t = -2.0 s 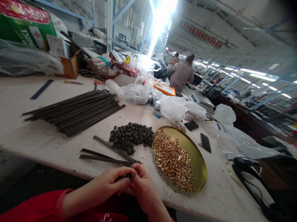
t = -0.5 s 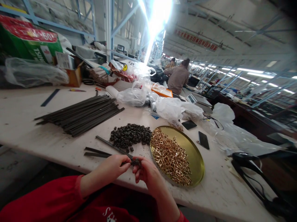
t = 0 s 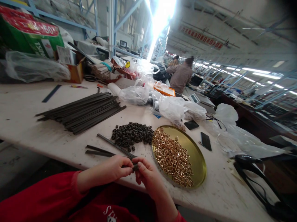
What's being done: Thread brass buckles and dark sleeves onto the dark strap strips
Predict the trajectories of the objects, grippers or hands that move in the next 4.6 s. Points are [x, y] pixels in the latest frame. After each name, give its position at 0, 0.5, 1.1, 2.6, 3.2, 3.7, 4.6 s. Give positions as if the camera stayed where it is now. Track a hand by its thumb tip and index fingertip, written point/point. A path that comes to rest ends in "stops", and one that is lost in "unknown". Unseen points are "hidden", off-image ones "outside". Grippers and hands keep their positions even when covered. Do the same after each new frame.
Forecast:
dark strap strip with buckle: [130, 166] [128, 164] [129, 167] [127, 181] [128, 183] [128, 186] [131, 187]
left hand: [132, 170]/[131, 176] [130, 167]/[130, 172] [128, 169]/[134, 160] [130, 181]/[130, 181] [128, 186]/[131, 186] [130, 187]/[122, 200] [131, 191]/[125, 203]
right hand: [139, 162]/[133, 163] [133, 166]/[131, 166] [137, 169]/[133, 167] [136, 173]/[136, 179] [133, 177]/[132, 183] [139, 180]/[131, 188] [139, 183]/[131, 187]

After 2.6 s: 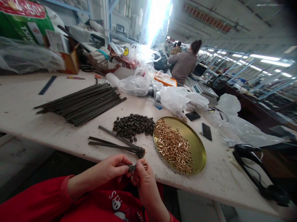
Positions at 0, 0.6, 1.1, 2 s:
dark strap strip with buckle: [130, 168] [131, 170] [131, 173] [134, 174]
left hand: [132, 168]/[133, 169] [131, 173]/[134, 173] [133, 174]/[125, 185] [134, 177]/[129, 188]
right hand: [139, 161]/[139, 167] [135, 165]/[134, 170] [141, 168]/[134, 175] [141, 171]/[134, 174]

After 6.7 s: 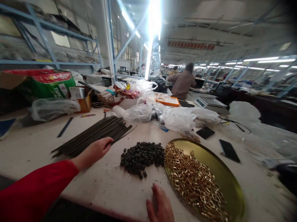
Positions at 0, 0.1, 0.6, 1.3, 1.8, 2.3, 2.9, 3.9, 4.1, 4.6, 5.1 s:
dark strap strip: [113, 142] [119, 167] [129, 191] [125, 197] [128, 197] [127, 207] [138, 209] [145, 192] [144, 192] [136, 198] [135, 196]
small dark sleeve: hidden hidden hidden [150, 179] [156, 183] [155, 190] [147, 204] hidden hidden hidden hidden
brass buckle: hidden hidden hidden hidden hidden hidden hidden hidden [174, 168] [148, 198] [146, 195]
left hand: [110, 146]/[113, 145] [116, 169]/[119, 170] [136, 192]/[137, 194] [134, 190]/[138, 193] [132, 197]/[138, 195] [133, 207]/[140, 207] [141, 207]/[139, 221] [148, 195]/[146, 203] [148, 194]/[148, 202] [148, 198]/[144, 207] [146, 196]/[142, 203]
right hand: [154, 194]/[158, 180] [161, 188]/[162, 176] [150, 173]/[147, 171] [150, 178]/[153, 181] [155, 186]/[157, 182] [156, 189]/[156, 187] [147, 204]/[148, 199] [174, 170]/[174, 169] [173, 170]/[172, 172] [150, 189]/[150, 198] [149, 202]/[145, 202]

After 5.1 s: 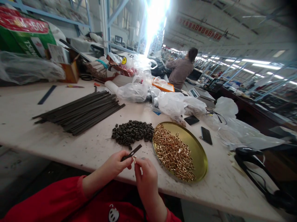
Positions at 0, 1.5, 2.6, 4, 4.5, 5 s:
dark strap strip: [124, 158] [123, 159] [121, 155] [121, 167] [124, 173] [126, 170]
brass buckle: [134, 159] [133, 159] [139, 157] [127, 170] [129, 175] [131, 173]
left hand: [135, 159]/[130, 164] [133, 159]/[129, 164] [129, 156]/[125, 165] [130, 169]/[126, 174] [130, 175]/[128, 179] [129, 173]/[129, 177]
right hand: [137, 164]/[133, 164] [136, 158]/[134, 157] [140, 155]/[142, 152] [130, 172]/[126, 170] [131, 177]/[130, 179] [134, 172]/[133, 167]

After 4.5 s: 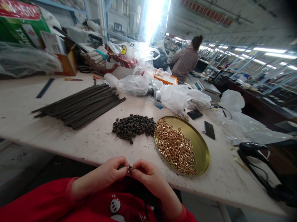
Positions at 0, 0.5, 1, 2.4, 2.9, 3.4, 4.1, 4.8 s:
dark strap strip: [124, 167] [126, 165] [124, 162] [118, 146] [121, 152] [119, 152] [120, 155] [122, 157]
brass buckle: [129, 170] [131, 167] [130, 162] hidden hidden hidden hidden hidden
small dark sleeve: hidden hidden hidden [131, 145] [131, 153] [133, 154] [130, 154] [134, 158]
left hand: [131, 169]/[128, 172] [130, 168]/[129, 171] [130, 163]/[131, 165] [127, 145]/[127, 145] [131, 153]/[131, 154] [131, 153]/[129, 155] [130, 154]/[130, 157] [128, 157]/[128, 162]
right hand: [132, 172]/[130, 173] [134, 166]/[134, 161] [133, 167]/[127, 163] [131, 147]/[132, 150] [132, 157]/[132, 161] [133, 155]/[131, 161] [131, 156]/[131, 159] [134, 158]/[130, 157]

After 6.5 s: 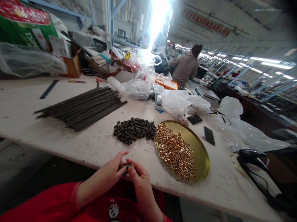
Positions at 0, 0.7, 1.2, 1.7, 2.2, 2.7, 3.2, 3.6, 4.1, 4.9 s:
dark strap strip: [125, 168] [135, 160] [141, 168] [139, 172] [133, 171] [116, 147] [119, 144] stops
brass buckle: hidden [137, 164] [136, 172] [137, 173] [137, 174] [141, 164] [144, 157] [145, 152] hidden hidden
dark strap strip: hidden hidden hidden hidden hidden hidden hidden [117, 145] [119, 154] [122, 154]
left hand: [128, 165]/[130, 154] [132, 168]/[129, 168] [132, 174]/[129, 174] [130, 173]/[130, 174] [132, 177]/[133, 178] [126, 152]/[126, 154] [109, 112]/[107, 112] [113, 145]/[116, 147] [123, 154]/[126, 154] [126, 154]/[130, 154]
right hand: [129, 168]/[126, 161] [128, 168]/[133, 158] [130, 174]/[130, 172] [137, 168]/[135, 172] [133, 173]/[131, 172] [140, 154]/[139, 158] [139, 151]/[139, 151] [148, 150]/[149, 145] [141, 139]/[138, 138] [145, 148]/[145, 147]

